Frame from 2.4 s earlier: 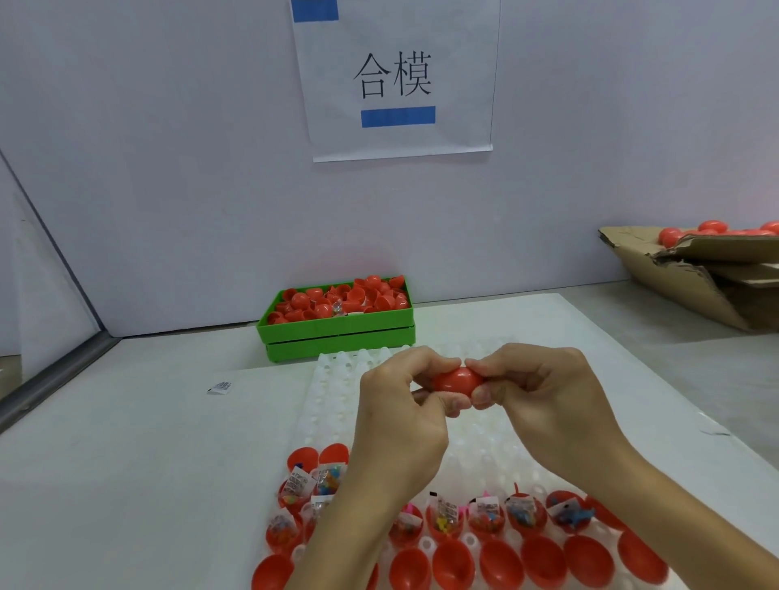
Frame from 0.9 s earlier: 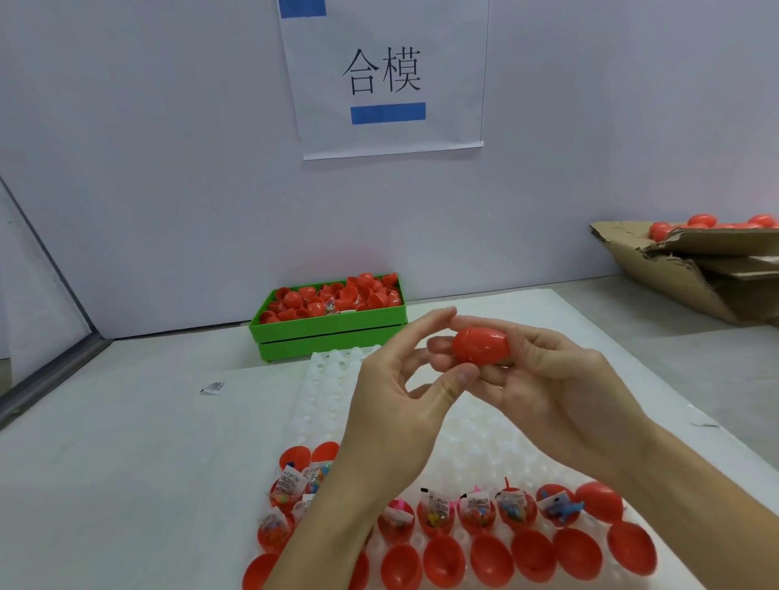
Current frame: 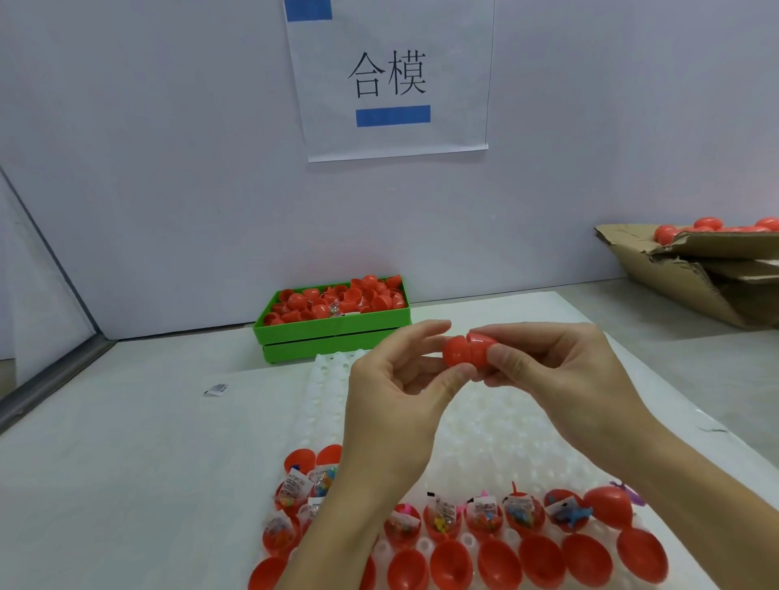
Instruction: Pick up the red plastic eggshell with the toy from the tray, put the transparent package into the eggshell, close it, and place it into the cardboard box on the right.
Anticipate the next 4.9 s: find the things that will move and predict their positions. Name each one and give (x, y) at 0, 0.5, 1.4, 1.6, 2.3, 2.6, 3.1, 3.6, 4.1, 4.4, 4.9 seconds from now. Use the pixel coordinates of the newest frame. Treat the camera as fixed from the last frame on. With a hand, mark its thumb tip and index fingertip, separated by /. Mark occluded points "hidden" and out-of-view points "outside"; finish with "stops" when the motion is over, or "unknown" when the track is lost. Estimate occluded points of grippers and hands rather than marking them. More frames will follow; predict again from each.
red plastic egg: (469, 353) (474, 360) (467, 367) (468, 365) (467, 373) (468, 380) (470, 380) (469, 374) (469, 375) (473, 369) (467, 358)
left hand: (478, 370)/(459, 322) (480, 373)/(466, 334) (461, 370)/(462, 341) (465, 368)/(460, 338) (465, 378)/(467, 352) (458, 378)/(483, 369) (476, 391)/(479, 363) (472, 366)/(488, 355) (472, 363)/(490, 347) (468, 351)/(492, 338) (442, 343)/(458, 341)
right hand: (494, 353)/(477, 326) (485, 359)/(472, 326) (477, 370)/(464, 341) (480, 367)/(469, 342) (476, 373)/(464, 352) (482, 377)/(460, 357) (455, 380)/(437, 369) (471, 363)/(437, 354) (467, 366)/(437, 355) (473, 378)/(446, 345) (467, 378)/(463, 337)

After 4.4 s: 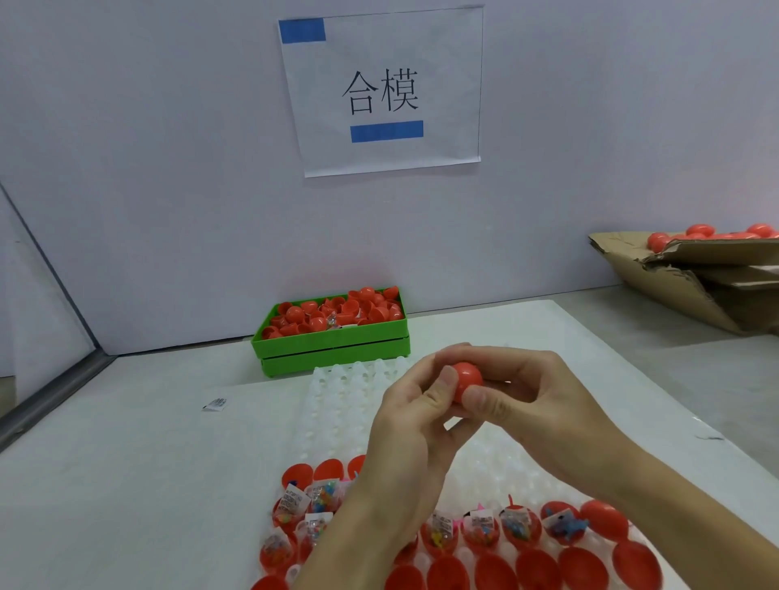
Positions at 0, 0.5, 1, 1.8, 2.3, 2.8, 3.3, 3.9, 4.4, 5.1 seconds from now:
red plastic egg: (465, 382) (461, 370) (456, 377) (467, 376) (461, 377) (462, 376) (449, 365) (438, 367) (426, 363) (443, 384)
left hand: (460, 364)/(484, 351) (435, 357)/(451, 353) (460, 377)/(453, 354) (490, 405)/(461, 343) (468, 382)/(480, 358) (468, 381)/(476, 354) (470, 379)/(444, 337) (453, 382)/(442, 343) (425, 370)/(434, 339) (466, 396)/(453, 345)
right hand: (465, 392)/(439, 359) (461, 391)/(455, 350) (464, 380)/(454, 348) (457, 389)/(449, 350) (469, 390)/(445, 355) (465, 394)/(450, 355) (463, 385)/(457, 313) (465, 378)/(457, 357) (471, 365)/(462, 347) (450, 388)/(444, 369)

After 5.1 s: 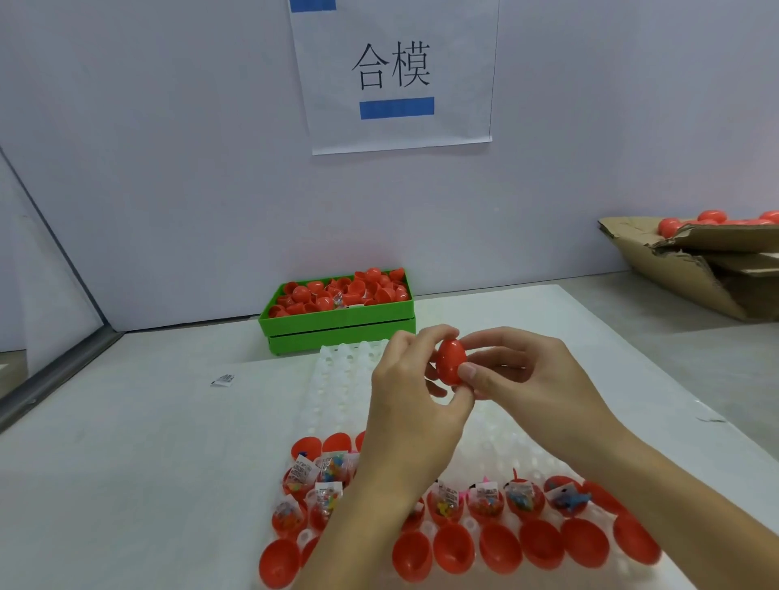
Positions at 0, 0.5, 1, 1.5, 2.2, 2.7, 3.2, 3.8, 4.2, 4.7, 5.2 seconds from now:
red plastic egg: (452, 361) (456, 357) (455, 356) (463, 360) (532, 275) (642, 196) hidden hidden hidden hidden hidden
red plastic egg with toy: (360, 443) (360, 443) (360, 443) (360, 443) (360, 443) (360, 443) (360, 443) (360, 443) (360, 443) (360, 443) (379, 422)
left hand: (474, 374)/(462, 324) (483, 371)/(460, 322) (483, 371)/(461, 323) (486, 380)/(470, 329) (503, 377)/(479, 321) (514, 383)/(511, 347) (509, 382)/(509, 349) (478, 385)/(486, 378) (377, 350)/(388, 369) (352, 353)/(363, 365) (350, 322)/(364, 344)
right hand: (459, 366)/(454, 347) (471, 350)/(455, 341) (474, 348)/(454, 338) (478, 353)/(448, 349) (539, 265)/(517, 281) (646, 204)/(640, 181) (748, 172)/(728, 169) (500, 319)/(474, 328) (456, 398)/(436, 401) (363, 412)/(365, 418) (377, 392)/(384, 403)

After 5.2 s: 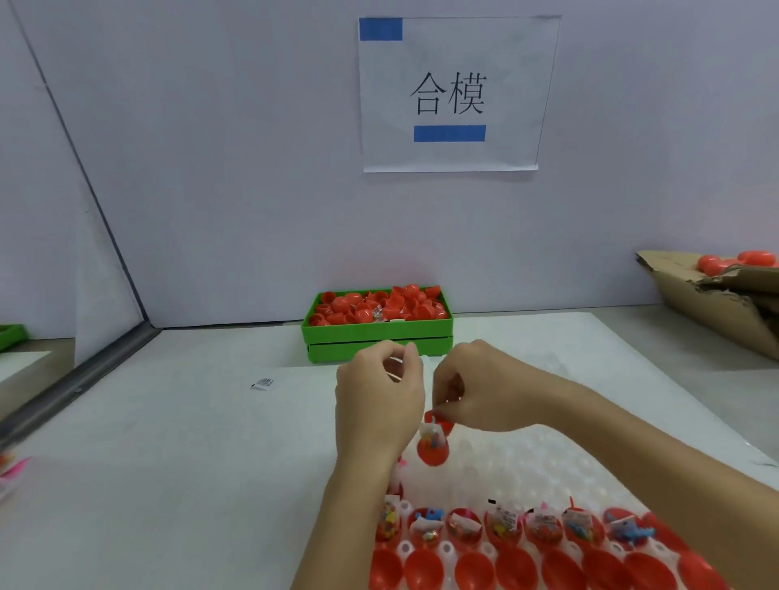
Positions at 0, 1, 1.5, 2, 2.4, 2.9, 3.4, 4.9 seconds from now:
red plastic egg with toy: (435, 439) (484, 405) (489, 412) (488, 408) (490, 411) (493, 409) (493, 406) (494, 401)
left hand: (411, 338)/(422, 361) (488, 426)/(485, 390) (489, 428)/(486, 384) (493, 423)/(480, 393) (494, 427)/(482, 386) (497, 429)/(487, 398) (493, 423)/(487, 407) (490, 409)/(488, 380)
right hand: (430, 409)/(438, 421) (499, 381)/(506, 375) (490, 389)/(485, 394) (491, 389)/(490, 393) (495, 394)/(484, 399) (499, 393)/(491, 388) (495, 373)/(491, 381) (499, 414)/(481, 391)

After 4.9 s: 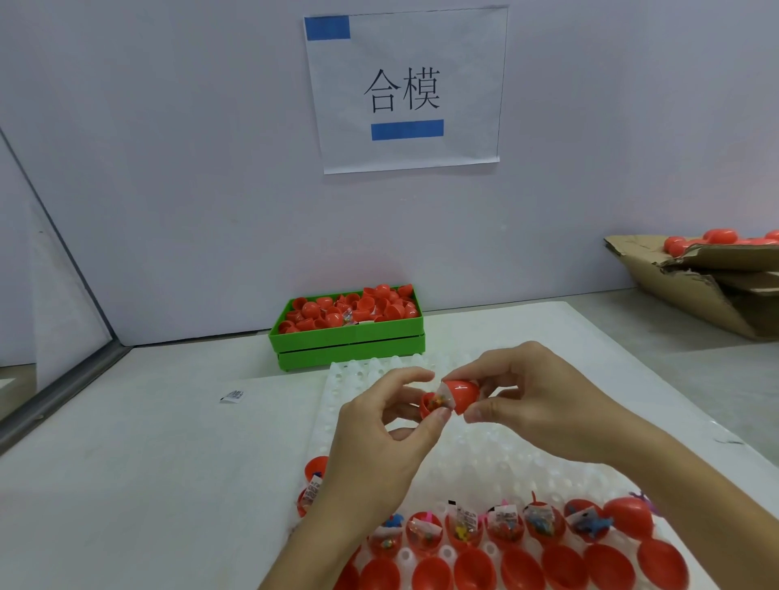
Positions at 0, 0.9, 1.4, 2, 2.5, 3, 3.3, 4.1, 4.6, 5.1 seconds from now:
red plastic egg with toy: (450, 399) (446, 395) (442, 402) (445, 388) (439, 391) (439, 390) (438, 395) (433, 397) (429, 385) (431, 389)
left hand: (447, 407)/(443, 378) (446, 407)/(452, 381) (441, 401)/(445, 390) (449, 399)/(432, 357) (444, 408)/(437, 373) (441, 409)/(436, 362) (438, 411)/(435, 367) (436, 410)/(436, 382) (443, 378)/(451, 367) (445, 385)/(455, 361)
right hand: (458, 411)/(438, 390) (449, 406)/(433, 390) (439, 415)/(423, 398) (446, 399)/(430, 380) (443, 402)/(422, 370) (448, 394)/(432, 368) (447, 398)/(429, 375) (417, 407)/(409, 404) (440, 379)/(413, 368) (435, 382)/(408, 366)

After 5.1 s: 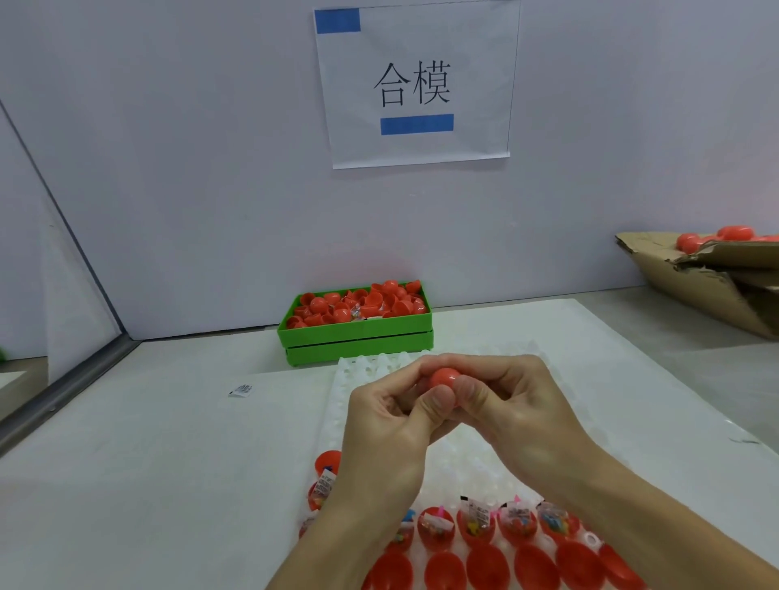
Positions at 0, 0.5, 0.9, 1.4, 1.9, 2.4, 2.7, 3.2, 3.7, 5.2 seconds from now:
red plastic egg with toy: (444, 383) (444, 370) (435, 377) (444, 381) (458, 358) (489, 330) (444, 370) (406, 369) (408, 367) (451, 366)
left hand: (459, 380)/(469, 356) (420, 361)/(436, 347) (456, 384)/(437, 355) (439, 373)/(453, 374) (414, 360)/(434, 373) (424, 365)/(435, 366) (421, 356)/(462, 379) (397, 361)/(442, 360) (409, 365)/(418, 342) (480, 409)/(451, 343)
right hand: (448, 377)/(421, 360) (451, 383)/(442, 345) (449, 380)/(438, 347) (432, 407)/(414, 354) (462, 352)/(441, 339) (512, 313)/(457, 330) (442, 380)/(426, 346) (451, 372)/(437, 329) (450, 368)/(435, 332) (447, 368)/(445, 350)

